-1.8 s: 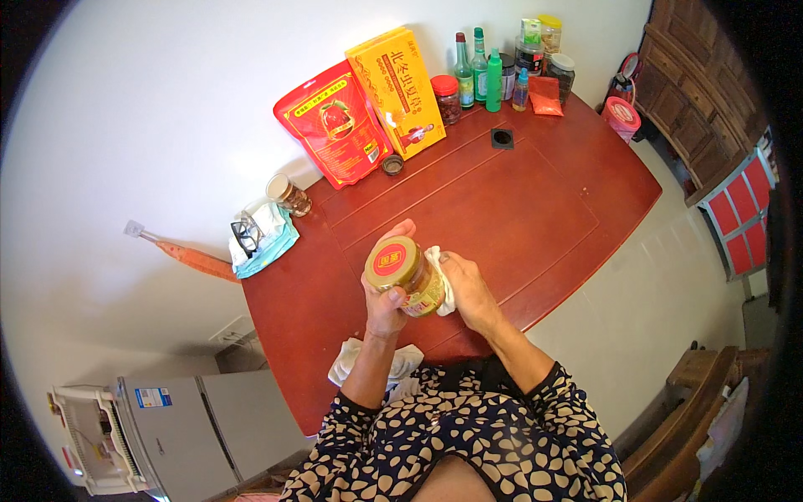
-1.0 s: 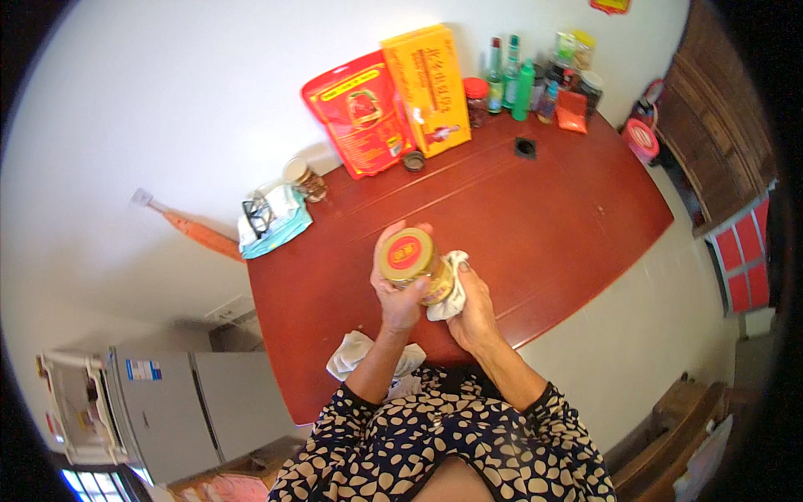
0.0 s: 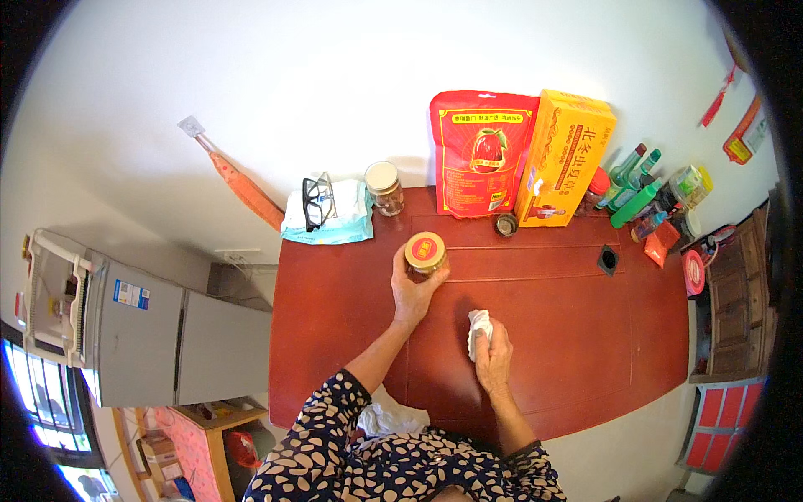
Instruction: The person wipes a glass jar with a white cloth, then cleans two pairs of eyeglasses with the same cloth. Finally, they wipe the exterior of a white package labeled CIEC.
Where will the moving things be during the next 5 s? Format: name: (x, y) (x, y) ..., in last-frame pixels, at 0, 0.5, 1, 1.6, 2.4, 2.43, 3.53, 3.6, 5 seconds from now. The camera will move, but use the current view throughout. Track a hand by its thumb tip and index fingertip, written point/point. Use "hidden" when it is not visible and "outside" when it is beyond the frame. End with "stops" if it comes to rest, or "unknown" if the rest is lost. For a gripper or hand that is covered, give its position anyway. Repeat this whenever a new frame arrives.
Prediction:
small glass jar with gold and red lid: (425, 256) (417, 207) stops
tall clear jar of dried slices with gold lid: (385, 190) (385, 190) (385, 190) (369, 191) (479, 342) (480, 346) (501, 418) (500, 418) (483, 418)
small white wiping cloth: (478, 333) (465, 342) (466, 344) (465, 342) (500, 356) (503, 356) (547, 412) (548, 419) (510, 413)
left hand: (446, 272)/(413, 242) (436, 218)/(402, 199) (411, 226)/(375, 215) (387, 200)/(353, 184) (451, 322)/(484, 296) (454, 326)/(485, 300) (498, 432)/(517, 353) (500, 433)/(519, 356) (488, 447)/(511, 347)
right hand: (479, 332)/(484, 319) (462, 350)/(471, 334) (463, 350)/(472, 335) (463, 349)/(472, 333) (490, 374)/(505, 353) (499, 371)/(514, 347) (557, 411)/(557, 390) (544, 431)/(546, 413) (503, 432)/(497, 423)

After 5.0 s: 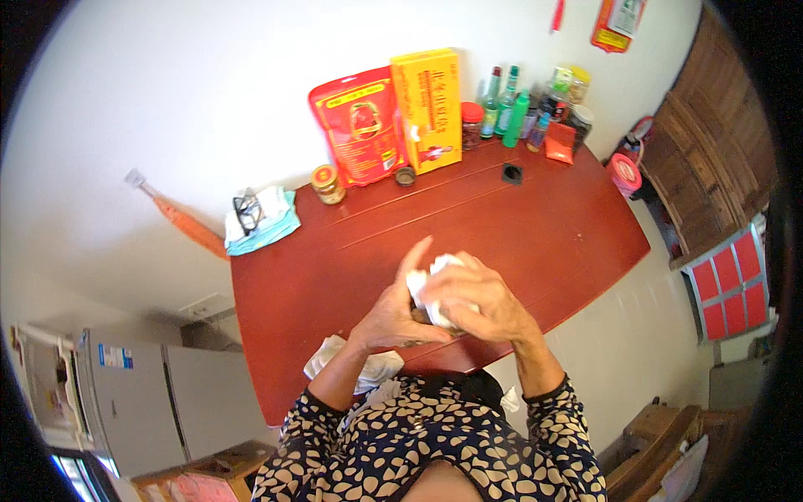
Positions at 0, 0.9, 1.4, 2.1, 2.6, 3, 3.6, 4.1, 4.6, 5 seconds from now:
tall clear jar of dried slices with gold lid: (429, 314) (429, 304) (394, 266) (389, 256) (401, 250) (374, 248) (390, 262) (397, 274) (400, 278) (425, 293)
small white wiping cloth: (439, 286) (472, 257) (434, 297) (431, 282) (438, 281) (427, 262) (434, 271) (424, 273) (427, 267) (441, 249)
left hand: (449, 341)/(426, 245) (431, 301)/(399, 227) (373, 250)/(377, 227) (355, 250)/(368, 231) (348, 247)/(376, 222) (368, 239)/(356, 225) (381, 257)/(370, 236) (363, 261)/(383, 243) (368, 270)/(398, 251) (411, 281)/(406, 252)
right hand: (445, 308)/(432, 299) (491, 248)/(459, 234) (446, 308)/(446, 278) (414, 311)/(426, 280) (443, 271)/(437, 251) (414, 287)/(420, 251) (425, 303)/(421, 280) (427, 275)/(420, 258) (416, 296)/(408, 274) (446, 246)/(435, 236)

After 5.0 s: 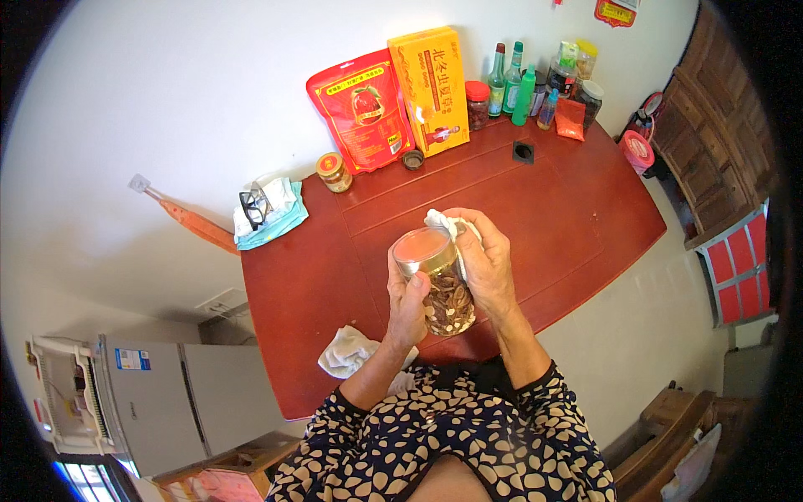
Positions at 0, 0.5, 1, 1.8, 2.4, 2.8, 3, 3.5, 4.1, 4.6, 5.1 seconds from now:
tall clear jar of dried slices with gold lid: (435, 281) (413, 264) (421, 270) (418, 274) (393, 258) (414, 263) (412, 261) (434, 266) (420, 272) (424, 266) (434, 273)
small white wiping cloth: (450, 235) (433, 258) (444, 251) (438, 239) (442, 267) (453, 259) (444, 271) (457, 231) (447, 252) (438, 272) (433, 288)
left hand: (420, 269)/(415, 238) (397, 264)/(406, 239) (371, 255)/(404, 234) (364, 261)/(400, 239) (341, 251)/(380, 225) (357, 256)/(401, 224) (366, 257)/(400, 228) (403, 254)/(411, 229) (438, 277)/(400, 236) (458, 290)/(426, 237) (457, 294)/(433, 249)
right hand: (455, 231)/(444, 221) (430, 287)/(423, 278) (447, 243)/(433, 219) (436, 227)/(420, 219) (451, 254)/(435, 250) (456, 252)/(447, 245) (445, 291)/(448, 255) (455, 225)/(448, 213) (452, 247)/(439, 236) (450, 296)/(433, 270) (447, 313)/(426, 295)

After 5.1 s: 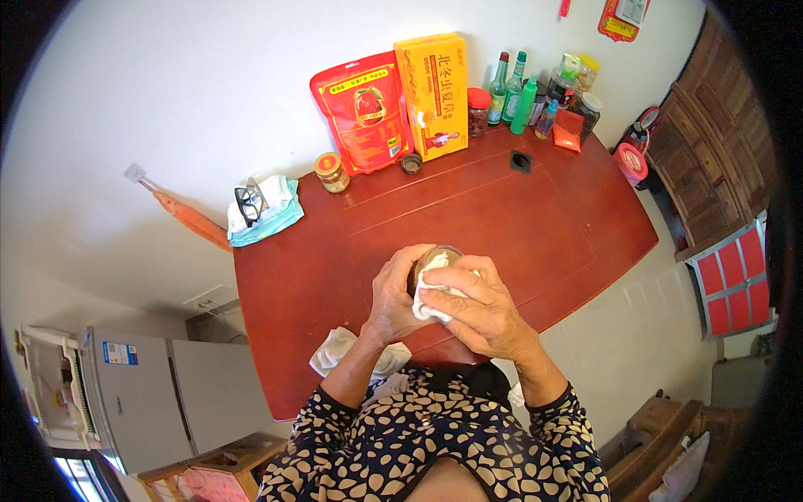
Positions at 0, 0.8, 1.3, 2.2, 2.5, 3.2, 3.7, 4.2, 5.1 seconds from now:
tall clear jar of dried slices with gold lid: (433, 276) (443, 281) (398, 266) (402, 248) (388, 256) (405, 275) (425, 288) (423, 292) (422, 295)
small white wiping cloth: (434, 290) (472, 255) (469, 273) (454, 277) (441, 285) (477, 266) (454, 260) (444, 272) (454, 280)
left hand: (455, 298)/(433, 252) (471, 317)/(414, 232) (370, 252)/(386, 231) (367, 239)/(369, 223) (377, 246)/(369, 231) (389, 275)/(401, 240) (420, 288)/(410, 247) (396, 280)/(409, 247) (408, 298)/(407, 251)
right hand: (446, 316)/(428, 297) (478, 233)/(454, 241) (469, 270)/(466, 244) (425, 291)/(450, 246) (410, 311)/(441, 260) (493, 253)/(474, 233) (457, 257)/(445, 238) (439, 287)/(437, 267) (447, 288)/(451, 268)

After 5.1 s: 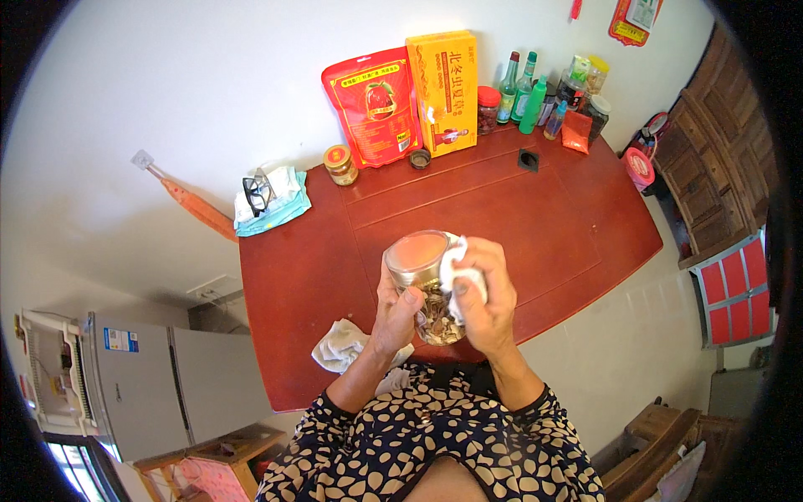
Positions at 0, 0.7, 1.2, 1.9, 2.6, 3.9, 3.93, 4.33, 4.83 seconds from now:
tall clear jar of dried slices with gold lid: (428, 287) (403, 285) (424, 288) (420, 283) (434, 287) (474, 280) (474, 282) (485, 284) (474, 246)
small white wiping cloth: (460, 272) (502, 259) (457, 264) (435, 290) (459, 273) (515, 246) (517, 247) (538, 274) (525, 250)
left hand: (414, 289)/(414, 244) (371, 278)/(388, 247) (424, 298)/(410, 241) (461, 318)/(425, 248) (466, 320)/(433, 251) (424, 303)/(442, 240) (425, 306)/(442, 241) (450, 301)/(455, 245) (434, 242)/(436, 215)
right hand: (453, 280)/(458, 260) (516, 255)/(513, 215) (447, 286)/(462, 242) (451, 310)/(426, 282) (468, 270)/(458, 244) (516, 242)/(483, 220) (521, 247)/(487, 223) (541, 287)/(532, 255) (532, 257)/(520, 223)

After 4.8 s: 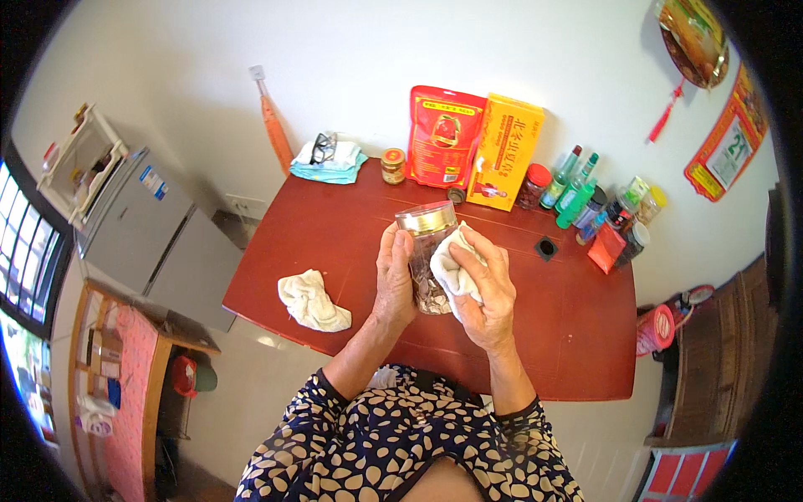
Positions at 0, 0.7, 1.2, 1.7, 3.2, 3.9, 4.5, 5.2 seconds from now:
tall clear jar of dried slices with gold lid: (429, 257) (431, 269) (402, 246) (409, 259) (383, 245) (375, 226) (389, 224) (383, 226)
small white wiping cloth: (454, 270) (459, 259) (411, 288) (439, 236) (424, 293) (385, 297) (398, 285) (456, 281)
left hand: (398, 230)/(417, 220) (421, 245)/(430, 225) (372, 231)/(403, 222) (379, 235)/(402, 217) (348, 221)/(397, 214) (332, 206)/(384, 209) (343, 197)/(401, 208) (339, 201)/(393, 203)
right hand: (459, 282)/(459, 245) (456, 262)/(463, 229) (415, 305)/(411, 267) (434, 238)/(435, 208) (421, 295)/(422, 271) (385, 302)/(393, 284) (397, 291)/(401, 276) (445, 287)/(454, 265)

